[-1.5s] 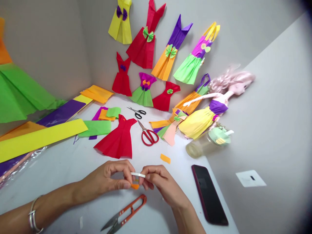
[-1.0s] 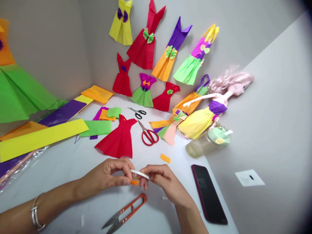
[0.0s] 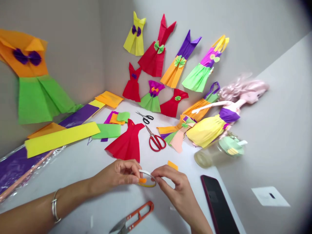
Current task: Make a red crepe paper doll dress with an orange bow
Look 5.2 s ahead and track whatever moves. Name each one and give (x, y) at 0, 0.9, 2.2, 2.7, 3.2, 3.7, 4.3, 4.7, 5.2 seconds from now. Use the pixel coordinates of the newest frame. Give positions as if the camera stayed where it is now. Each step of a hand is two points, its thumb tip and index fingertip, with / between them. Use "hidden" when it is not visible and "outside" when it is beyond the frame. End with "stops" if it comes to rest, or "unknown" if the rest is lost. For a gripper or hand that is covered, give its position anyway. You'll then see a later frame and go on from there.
thin roll of white tape: (146, 179) (148, 174) (136, 183) (137, 182) (141, 177) (142, 176) (141, 179) stops
pleated orange crepe paper piece: (142, 181) (139, 170) (139, 165) (138, 165) (139, 168) (140, 168) stops
left hand: (139, 181)/(138, 182) (137, 171)/(138, 174) (137, 166)/(135, 171) (133, 167)/(131, 172) (134, 168)/(131, 173) (136, 170)/(134, 174) (137, 171)/(134, 176) stops
right hand: (155, 177)/(151, 180) (163, 169)/(164, 152) (137, 178)/(134, 178) (140, 168)/(142, 167) (142, 172)/(144, 173) (139, 173)/(145, 172) (140, 173)/(145, 176) (139, 171)/(144, 173) (142, 170)/(145, 169)

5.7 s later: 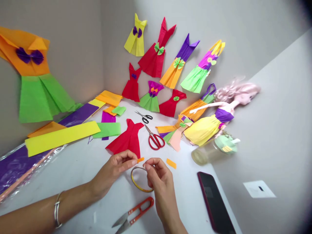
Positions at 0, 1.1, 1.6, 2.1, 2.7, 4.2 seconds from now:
thin roll of white tape: (142, 179) (144, 180) (143, 178) (137, 172) (136, 173) (136, 175)
pleated orange crepe paper piece: (140, 160) (139, 175) (139, 158) (140, 160) stops
left hand: (138, 161)/(137, 164) (135, 177)/(134, 178) (136, 160)/(137, 160) (137, 161)/(135, 166) (138, 164)/(137, 168) (137, 162)/(135, 166)
right hand: (147, 163)/(147, 166) (152, 167)/(146, 168) (151, 164)/(147, 166) (141, 166)/(140, 170) stops

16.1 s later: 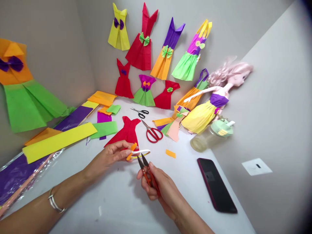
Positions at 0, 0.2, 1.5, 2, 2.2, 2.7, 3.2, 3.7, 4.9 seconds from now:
thin roll of white tape: (140, 154) (143, 151) (163, 154) (173, 154) stops
pleated orange crepe paper piece: (132, 151) (133, 151) (132, 152) (133, 152) (134, 154) (136, 158) (136, 155) (136, 155) (134, 149)
orange-handled thread snips: (148, 174) (145, 170) (137, 179) stops
left hand: (132, 150)/(133, 151) (133, 151)/(133, 152) (133, 152)/(136, 152) (133, 153)/(132, 157) (133, 155)/(132, 158) (136, 157)/(135, 163) (135, 155)/(136, 155) (135, 155)/(135, 157) (131, 154)/(131, 154)
right hand: (151, 160)/(138, 179) (147, 159)/(136, 174) (172, 159)/(163, 150) (133, 157)/(135, 155) (135, 155)/(136, 158) (137, 157)/(137, 161) (138, 156)/(138, 159) (139, 155)/(138, 159) (135, 159)/(133, 152)

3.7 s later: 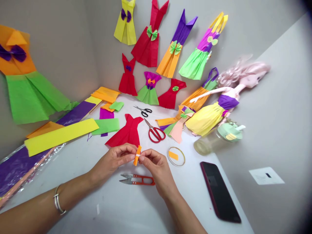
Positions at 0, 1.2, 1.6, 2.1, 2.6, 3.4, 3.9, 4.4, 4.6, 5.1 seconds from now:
pleated orange crepe paper piece: (137, 155) (135, 148) (138, 153) (134, 147) (130, 147) (131, 151) (135, 154) (137, 156) stops
left hand: (136, 155)/(136, 157) (133, 154)/(132, 153) (133, 155)/(136, 155) (135, 156)/(132, 145) (134, 151)/(131, 142) (134, 156)/(133, 146) (137, 159)/(137, 153) (135, 154)/(136, 157) (136, 155)/(137, 158) (137, 163)/(138, 157)
right hand: (140, 156)/(140, 159) (136, 159)/(135, 151) (137, 159)/(138, 149) (139, 158)/(138, 152) (137, 161)/(134, 154) (140, 158)/(139, 156) (140, 158)/(138, 159) stops

